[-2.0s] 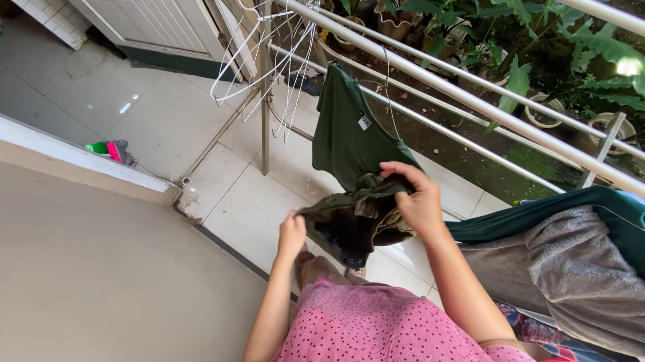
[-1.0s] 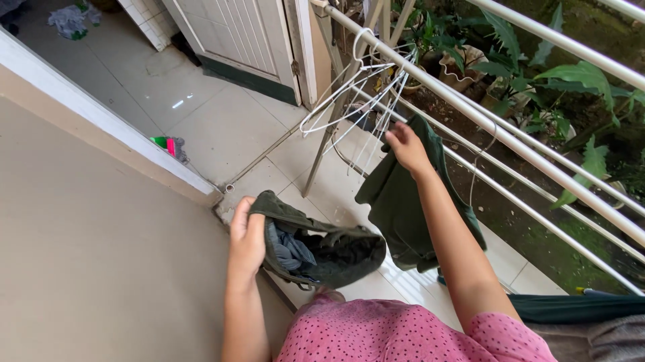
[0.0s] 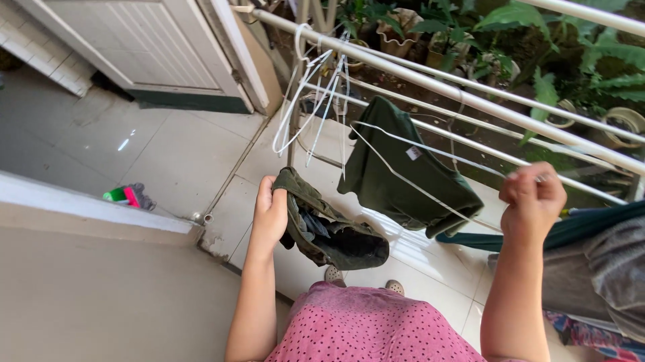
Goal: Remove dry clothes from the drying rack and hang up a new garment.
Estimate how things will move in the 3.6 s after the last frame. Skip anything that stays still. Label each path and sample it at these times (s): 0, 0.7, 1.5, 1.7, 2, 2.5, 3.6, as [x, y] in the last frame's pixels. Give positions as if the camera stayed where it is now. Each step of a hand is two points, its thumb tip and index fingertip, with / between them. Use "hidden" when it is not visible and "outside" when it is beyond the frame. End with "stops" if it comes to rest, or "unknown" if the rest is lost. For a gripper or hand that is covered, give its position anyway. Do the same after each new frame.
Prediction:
olive green shorts: [324, 229] [381, 225] [452, 263] [453, 260] [488, 265] [555, 308] outside
white wire hanger: [438, 176] [427, 244] [472, 248] [495, 254] [522, 265] [611, 314] outside
left hand: [279, 188]/[284, 190] [342, 177]/[347, 180] [427, 227]/[419, 225] [446, 241]/[428, 235] [458, 258]/[454, 213] [508, 250]/[491, 237] outside
right hand: [525, 172]/[518, 183] [459, 238]/[453, 256] [487, 243]/[480, 260] [517, 252]/[506, 272] [548, 261]/[541, 287] [641, 313]/[640, 346] outside

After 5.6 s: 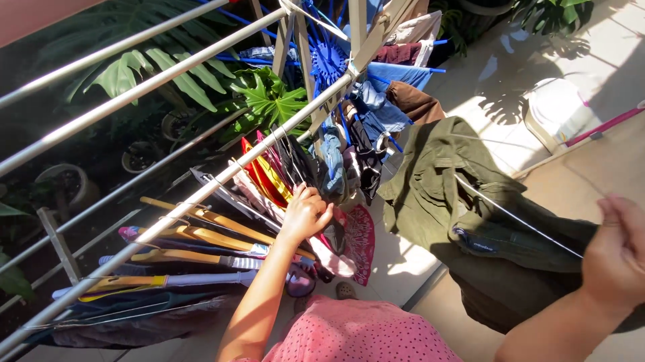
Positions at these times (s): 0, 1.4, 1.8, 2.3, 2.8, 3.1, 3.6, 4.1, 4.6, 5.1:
olive green shorts: [479, 221] [361, 187] [337, 192] stops
white wire hanger: [534, 216] [346, 162] [344, 153] stops
left hand: [334, 208]/[321, 216] [351, 182]/[341, 184] [335, 218]/[312, 200] [336, 245]/[319, 219] [197, 361]/[159, 356] outside outside outside [216, 359]/[179, 347] [331, 284]/[303, 262]
right hand: [571, 194]/[585, 195] [368, 163]/[367, 142] [340, 212]/[344, 176] [339, 206]/[340, 185] [265, 273]/[259, 240] [186, 354]/[167, 327] outside/[144, 350] [241, 305]/[230, 296] [344, 257]/[363, 225] [491, 211]/[522, 193]

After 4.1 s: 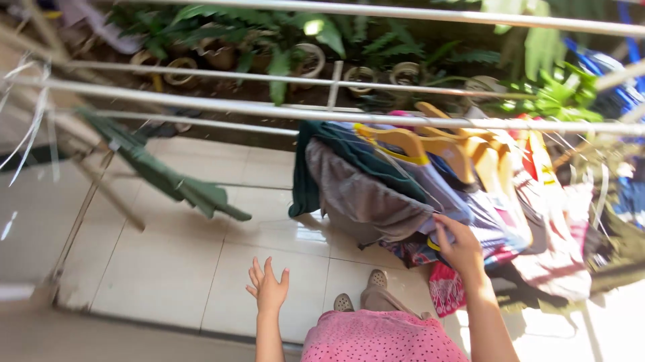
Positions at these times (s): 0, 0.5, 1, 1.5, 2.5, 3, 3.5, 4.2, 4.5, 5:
left hand: [287, 269]/[271, 258] [390, 242]/[374, 213] [519, 278]/[507, 242] outside outside outside outside outside outside outside
right hand: [440, 226]/[437, 214] [559, 271]/[608, 264] outside outside outside outside outside outside outside outside

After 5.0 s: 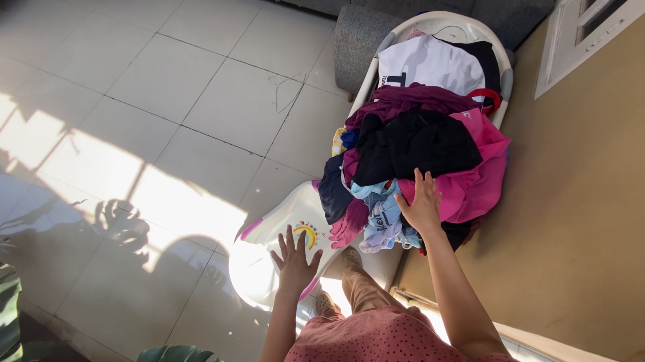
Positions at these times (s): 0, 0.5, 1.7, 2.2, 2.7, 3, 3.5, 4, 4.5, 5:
black garment: [415, 146] [411, 139] [364, 164] [311, 191] [285, 214] [267, 243] stops
bright pink shorts: [469, 181] [469, 181] [469, 181] [444, 168] [423, 163] [370, 188] [313, 193] [291, 247] stops
black garment with red panel: [456, 234] [456, 234] [456, 234] [456, 234] [456, 234] [456, 234] [456, 234] [456, 234] [447, 189] [475, 170]
left hand: [321, 250]/[305, 232] [342, 205]/[330, 193] [349, 183]/[352, 170] [302, 194]/[299, 177] [291, 228]/[251, 218] [333, 238]/[302, 199] [269, 236]/[274, 226] [271, 235]/[273, 230] [276, 221]/[265, 215] [339, 206]/[338, 196]
right hand: [396, 195]/[417, 167] [465, 119]/[458, 113] [398, 162]/[399, 148] [450, 144]/[454, 147] [453, 103]/[448, 114] [388, 117]/[381, 115] [333, 151]/[336, 138] [426, 177]/[429, 170] [425, 200]/[432, 182] [500, 144]/[496, 144]

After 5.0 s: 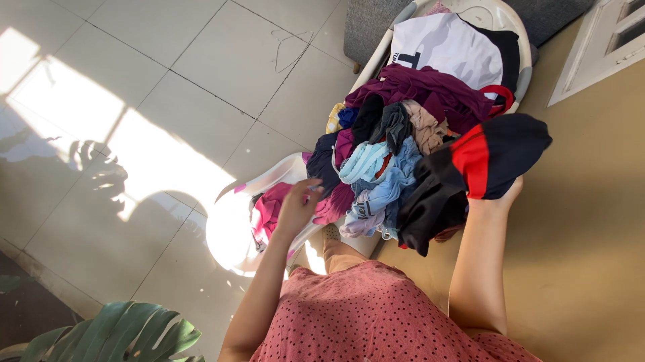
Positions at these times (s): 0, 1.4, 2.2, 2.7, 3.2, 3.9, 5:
bright pink shorts: [270, 209] [270, 209] [270, 209] [270, 209] [261, 207] [244, 214] [380, 306]
black garment with red panel: [469, 176] [229, 201] [205, 266] [216, 266] [223, 266] hidden [358, 318]
left hand: [322, 192]/[322, 182] [201, 214]/[208, 217] [204, 285]/[205, 283] unknown
right hand: [501, 154]/[497, 152] [302, 161]/[303, 150] [285, 237]/[290, 237] [278, 232]/[279, 232] [264, 217]/[265, 213] [293, 234]/[293, 238] [373, 309]/[389, 301]

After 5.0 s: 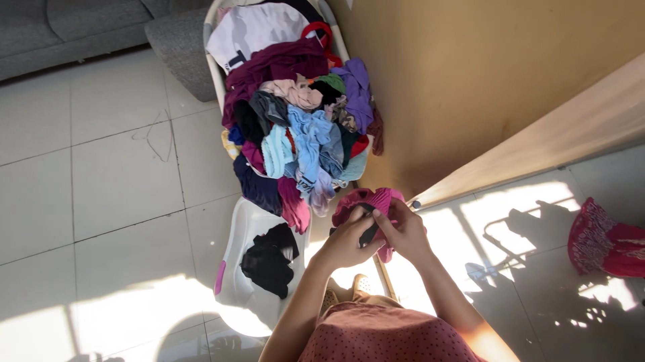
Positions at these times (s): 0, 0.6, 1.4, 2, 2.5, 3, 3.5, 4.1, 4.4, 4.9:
bright pink shorts: [375, 209] [398, 215] [486, 289] [602, 282] outside outside outside outside outside outside
black garment with red panel: [367, 229] [335, 182] [349, 133] hidden hidden hidden hidden hidden hidden hidden
left hand: [383, 243]/[381, 223] [327, 125]/[327, 130] [491, 242]/[511, 241] [606, 196]/[619, 185] outside outside outside outside outside outside
right hand: [372, 215]/[378, 201] [429, 176]/[428, 178] [582, 318]/[596, 299] outside outside outside outside outside outside outside

